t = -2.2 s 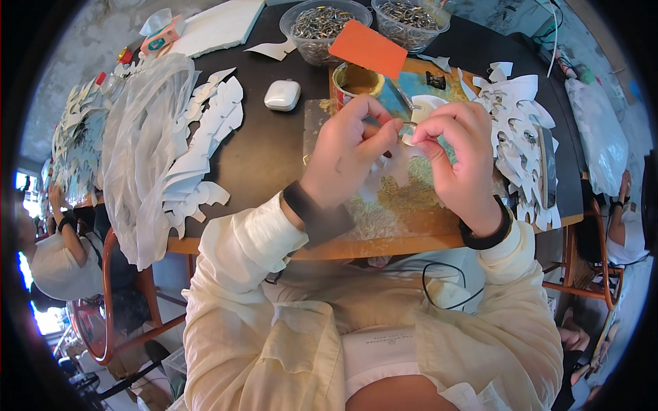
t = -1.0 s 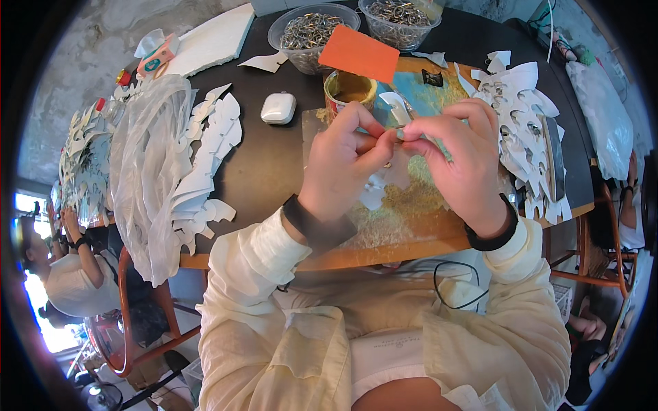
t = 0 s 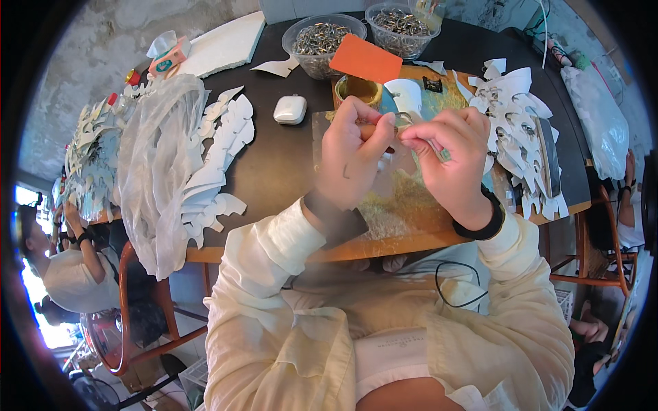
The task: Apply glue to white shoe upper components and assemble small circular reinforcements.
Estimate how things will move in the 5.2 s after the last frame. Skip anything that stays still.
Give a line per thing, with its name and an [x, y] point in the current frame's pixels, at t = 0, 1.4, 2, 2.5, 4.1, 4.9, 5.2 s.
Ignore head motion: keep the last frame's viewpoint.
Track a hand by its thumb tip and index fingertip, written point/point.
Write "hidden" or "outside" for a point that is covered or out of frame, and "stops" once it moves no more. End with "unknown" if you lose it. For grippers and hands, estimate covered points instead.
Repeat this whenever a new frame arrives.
white shoe upper piece with metal loops: [398, 152] [416, 145] [413, 143] [406, 152] [411, 162] [403, 123] [401, 119]
left hand: [390, 118]/[378, 123] [403, 129]/[387, 131] [400, 134]/[407, 122] [395, 138]/[399, 124] [406, 156]/[405, 148] [399, 142]/[397, 146] [396, 134]/[393, 139]
right hand: [413, 140]/[411, 139] [429, 121]/[426, 119] [424, 131]/[427, 129] [411, 145]/[406, 131] [416, 135]/[425, 135] [403, 154]/[407, 138] [403, 140]/[417, 115]

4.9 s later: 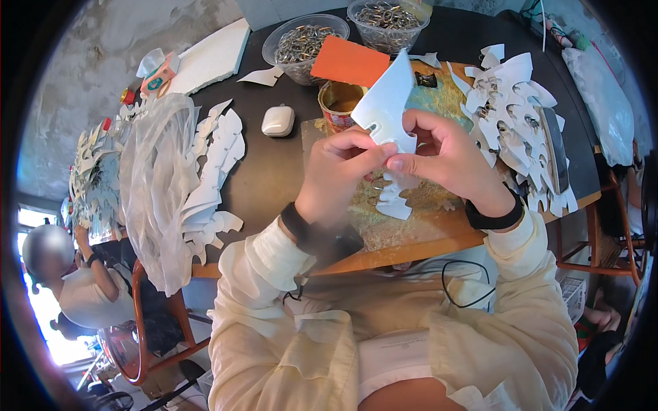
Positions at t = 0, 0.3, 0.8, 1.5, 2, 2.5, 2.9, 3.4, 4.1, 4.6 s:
white shoe upper piece with metal loops: [391, 128] [389, 124] [377, 128] [373, 124] [372, 137] [380, 136] [386, 130] [391, 136] [386, 118] [394, 123]
left hand: [387, 150]/[387, 153] [384, 141]/[382, 145] [389, 141]/[387, 128] [383, 138]/[385, 129] [389, 145]/[384, 133] [382, 139]/[376, 129] [380, 138]/[375, 124] [380, 141]/[379, 138] [364, 122]/[382, 130] [386, 139]/[393, 138]
right hand: [391, 164]/[397, 145] [392, 147]/[405, 118] [403, 136]/[416, 122] [406, 130]/[426, 117] [396, 139]/[418, 119] [411, 114]/[411, 106] [380, 160]/[386, 154] [397, 141]/[395, 155] [403, 137]/[416, 124] [412, 142]/[413, 133]

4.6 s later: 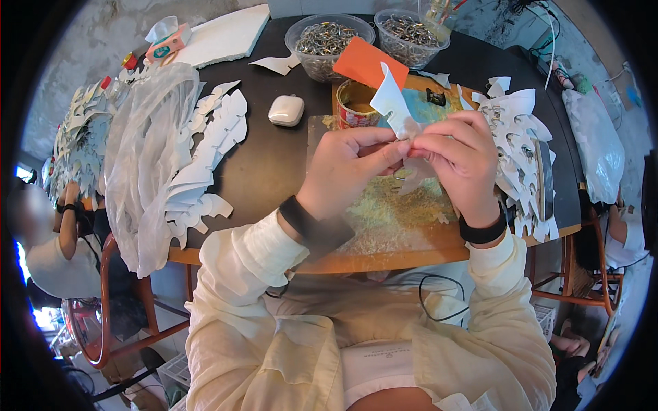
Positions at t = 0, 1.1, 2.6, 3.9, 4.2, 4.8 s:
white shoe upper piece with metal loops: [407, 132] [399, 141] [420, 144] [415, 153] [424, 156] [422, 156]
left hand: [399, 145]/[402, 146] [391, 140]/[359, 93] [406, 160]/[396, 153] [393, 143]/[387, 146] [408, 163]/[392, 167] [415, 174]/[408, 171]
right hand: [421, 152]/[426, 143] [412, 155]/[410, 152] [419, 142]/[417, 135] [411, 153]/[403, 149] [414, 146]/[406, 151] [418, 140]/[410, 150]

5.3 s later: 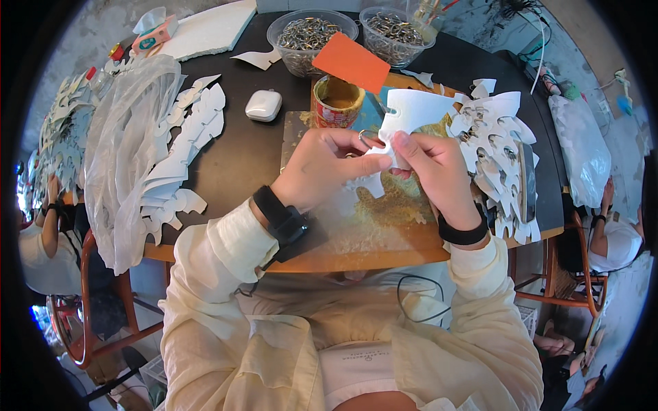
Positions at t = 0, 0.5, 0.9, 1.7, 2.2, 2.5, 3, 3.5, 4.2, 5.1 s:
white shoe upper piece with metal loops: [391, 142] [401, 150] [401, 156] [393, 154] [395, 141] [399, 138] [404, 136] [408, 134] [398, 131] [402, 170]
left hand: [382, 158]/[378, 160] [380, 149]/[383, 155] [386, 177]/[380, 174] [383, 182]/[375, 176] [386, 161]/[378, 156] [380, 162]/[372, 164] [386, 173]/[381, 167] [384, 166]/[385, 163] [380, 153]/[379, 150] [381, 179]/[371, 180]
right hand: [395, 139]/[390, 161] [417, 121]/[400, 137] [414, 124]/[400, 137] [410, 130]/[395, 136] [404, 136]/[396, 152] [390, 149]/[390, 161] [394, 151]/[383, 154] [396, 139]/[385, 150] [390, 138]/[385, 142] [397, 35]/[388, 34]

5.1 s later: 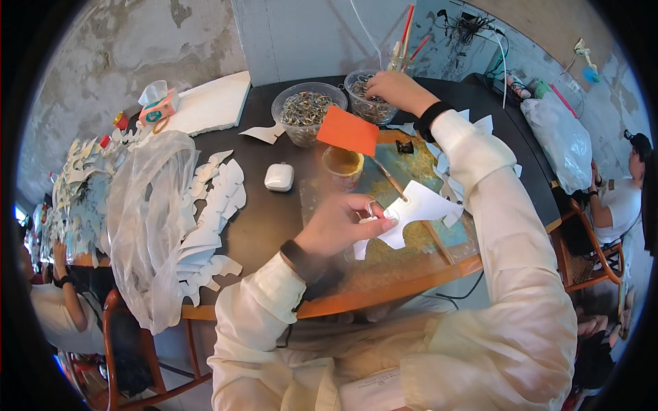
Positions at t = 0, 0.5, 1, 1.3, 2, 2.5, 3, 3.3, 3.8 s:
white shoe upper piece with metal loops: [403, 212] [403, 215] [396, 211] [384, 210] [384, 226] [389, 224] [378, 209] [373, 206] [373, 212]
small metal ring: hidden hidden [379, 83] [401, 111] [390, 210] [385, 211] [390, 218] [387, 216] [382, 205]
left hand: [387, 222]/[380, 225] [390, 221]/[390, 218] [388, 219]/[387, 217] [378, 212]/[375, 210] [375, 224]/[370, 223] [376, 229]/[358, 224] [365, 219]/[364, 216] [366, 218]/[360, 217] [373, 210]/[371, 195]
right hand: [376, 92]/[368, 92] [375, 86]/[376, 85] [383, 82]/[376, 79] [396, 104]/[388, 101] [389, 199]/[381, 199] [390, 208]/[381, 200] [394, 198]/[389, 196] [389, 202]/[385, 183] [392, 196]/[392, 184]

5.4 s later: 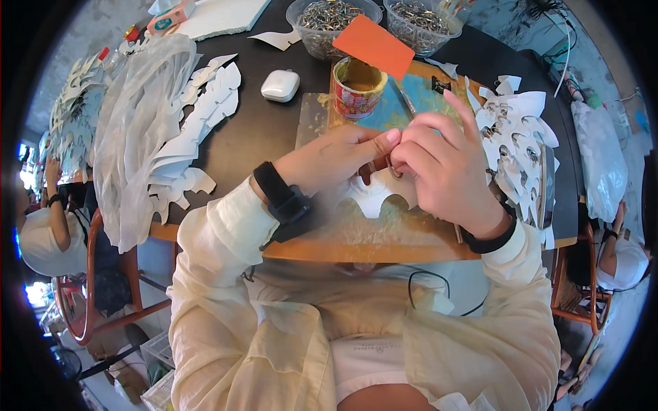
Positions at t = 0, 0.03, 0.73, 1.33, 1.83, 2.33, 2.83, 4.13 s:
white shoe upper piece with metal loops: [380, 186] [380, 186] [380, 170] [395, 169] [386, 145] [394, 157] [398, 165] [402, 157]
small metal ring: hidden hidden [402, 144] [400, 130] [388, 109] [408, 122] [410, 129] [398, 116]
left hand: [396, 130]/[387, 169] [397, 131]/[389, 170] [393, 128]/[386, 149] [400, 127]/[399, 138] [374, 101]/[376, 113] [399, 123]/[391, 134] [401, 127]/[391, 140] [401, 123]/[391, 130]
right hand: [409, 158]/[409, 158] [408, 160]/[408, 158] [416, 157]/[422, 150] [423, 149]/[425, 147] [432, 149]/[443, 142] [425, 136]/[429, 122] [434, 136]/[431, 133] [420, 130]/[430, 114]

